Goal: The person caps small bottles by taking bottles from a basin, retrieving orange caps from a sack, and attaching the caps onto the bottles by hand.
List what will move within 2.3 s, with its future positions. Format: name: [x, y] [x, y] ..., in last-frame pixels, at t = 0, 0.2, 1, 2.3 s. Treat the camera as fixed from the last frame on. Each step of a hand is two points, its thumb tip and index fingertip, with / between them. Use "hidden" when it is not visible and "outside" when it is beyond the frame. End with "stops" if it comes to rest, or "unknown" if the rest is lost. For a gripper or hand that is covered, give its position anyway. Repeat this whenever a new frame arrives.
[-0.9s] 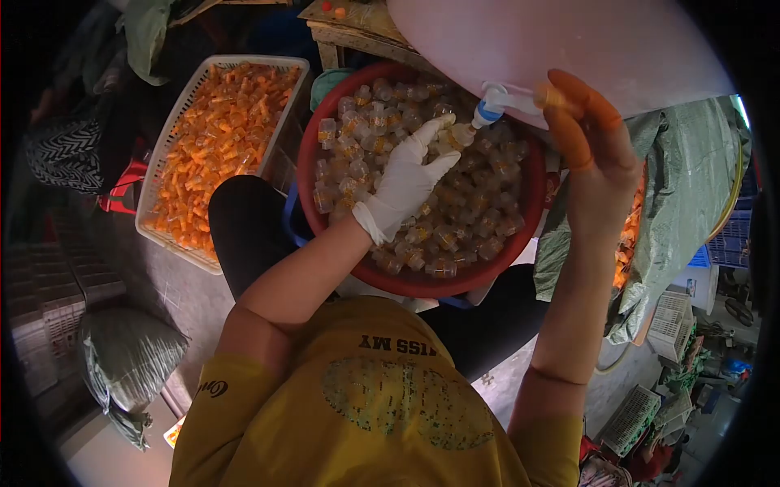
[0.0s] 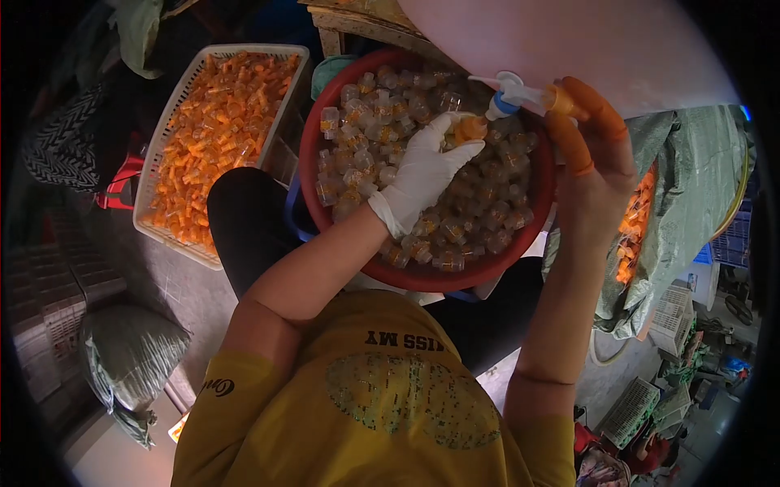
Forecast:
small clear plastic bottle: [468, 129] [451, 157] [471, 250] [294, 141]
orange cap with wand: [562, 101] [527, 164] [513, 245] [321, 119]
left hand: [482, 148]/[472, 118] [468, 166]/[464, 154] [483, 233]/[491, 259] [316, 151]/[292, 120]
right hand: [549, 120]/[562, 85] [525, 178]/[527, 155] [516, 261]/[519, 239] [590, 219]/[578, 206]

